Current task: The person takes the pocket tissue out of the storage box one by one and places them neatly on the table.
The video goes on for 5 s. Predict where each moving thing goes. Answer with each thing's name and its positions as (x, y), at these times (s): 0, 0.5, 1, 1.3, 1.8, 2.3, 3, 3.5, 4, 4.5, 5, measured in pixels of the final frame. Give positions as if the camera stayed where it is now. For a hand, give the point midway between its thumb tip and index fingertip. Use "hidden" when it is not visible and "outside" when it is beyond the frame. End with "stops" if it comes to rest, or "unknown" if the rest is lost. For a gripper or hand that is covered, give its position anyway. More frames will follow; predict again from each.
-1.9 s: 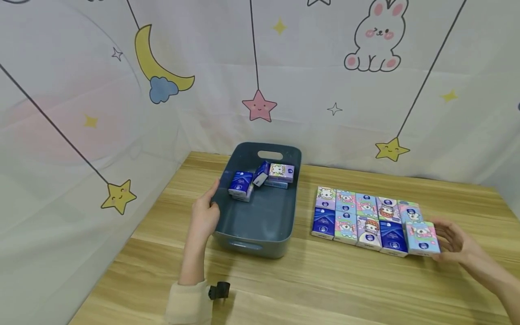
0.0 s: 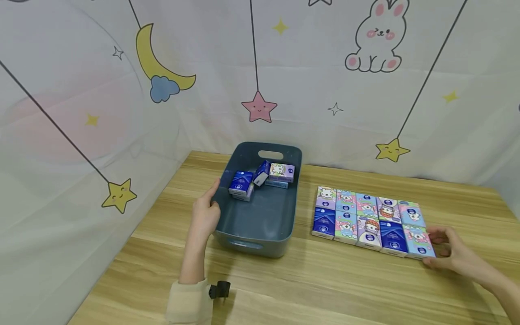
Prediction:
dark blue tissue pack: (241, 182) (241, 182) (241, 182) (241, 182) (241, 182) (241, 182) (241, 182) (239, 182) (240, 183) (242, 187) (259, 178)
right hand: (419, 243) (415, 230) (358, 202) (328, 191) (288, 180) (260, 179) (241, 180) (237, 181) (240, 182) (241, 185) (258, 177)

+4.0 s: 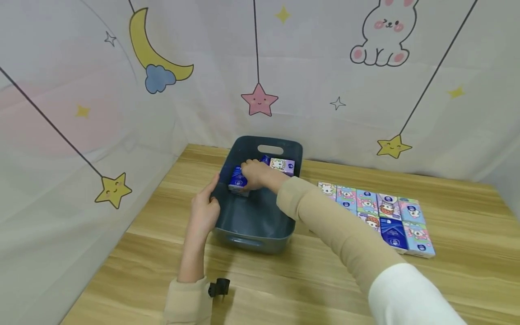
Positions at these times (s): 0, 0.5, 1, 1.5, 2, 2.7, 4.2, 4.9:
dark blue tissue pack: (239, 179) (241, 183) (259, 174) (289, 182) (319, 216) (326, 249) stops
right hand: (238, 178) (240, 181) (257, 173) (288, 181) (316, 213) (323, 245) (314, 220) (258, 176)

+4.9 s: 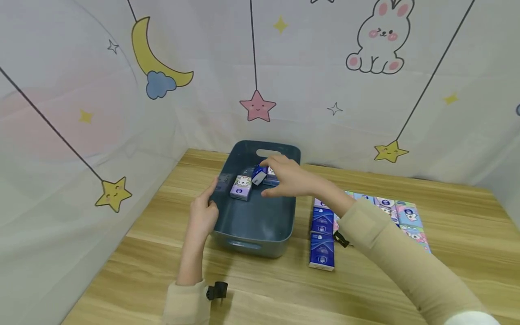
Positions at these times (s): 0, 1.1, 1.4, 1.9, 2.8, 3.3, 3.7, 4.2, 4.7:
lavender cartoon tissue pack: (241, 187) (238, 187) (238, 187) (238, 189) (263, 180) (300, 187) (331, 214) (349, 244) (350, 255)
right hand: (257, 179) (235, 186) (236, 185) (238, 188) (259, 179) (296, 187) (326, 213) (342, 244) (342, 255)

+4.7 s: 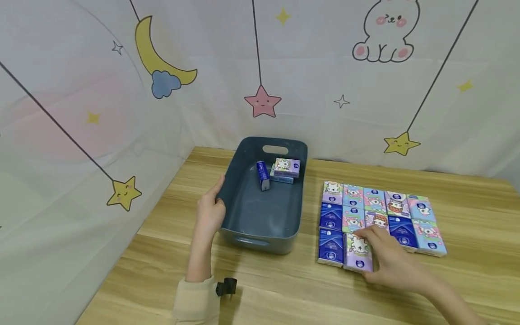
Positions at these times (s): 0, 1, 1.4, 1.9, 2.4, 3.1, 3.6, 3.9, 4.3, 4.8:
dark blue tissue pack: (263, 175) (263, 175) (263, 175) (263, 175) (263, 175) (263, 178) (263, 180) (263, 179) (269, 173) (293, 171)
right hand: (351, 252) (346, 245) (330, 202) (288, 169) (262, 166) (251, 175) (255, 178) (255, 177) (264, 172) (291, 171)

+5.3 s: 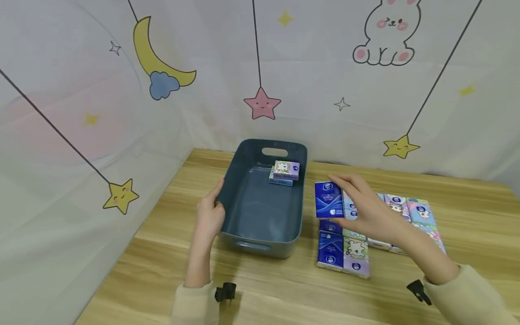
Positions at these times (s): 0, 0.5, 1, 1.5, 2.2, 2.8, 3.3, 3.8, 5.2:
dark blue tissue pack: (329, 200) (355, 226) (377, 249) (385, 257) (382, 261) stops
right hand: (326, 197) (350, 225) (371, 244) (378, 253) (372, 257) (370, 261) (342, 211) (297, 167) (281, 173)

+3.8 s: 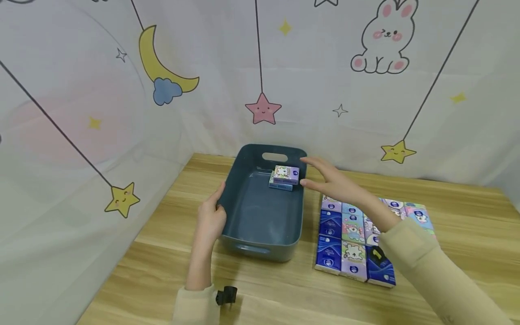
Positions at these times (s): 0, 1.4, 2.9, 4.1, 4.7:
lavender cartoon tissue pack: (287, 174) (283, 174) (309, 199) (404, 270) (412, 271)
right hand: (296, 171) (281, 177) (306, 195) (395, 257) (398, 268)

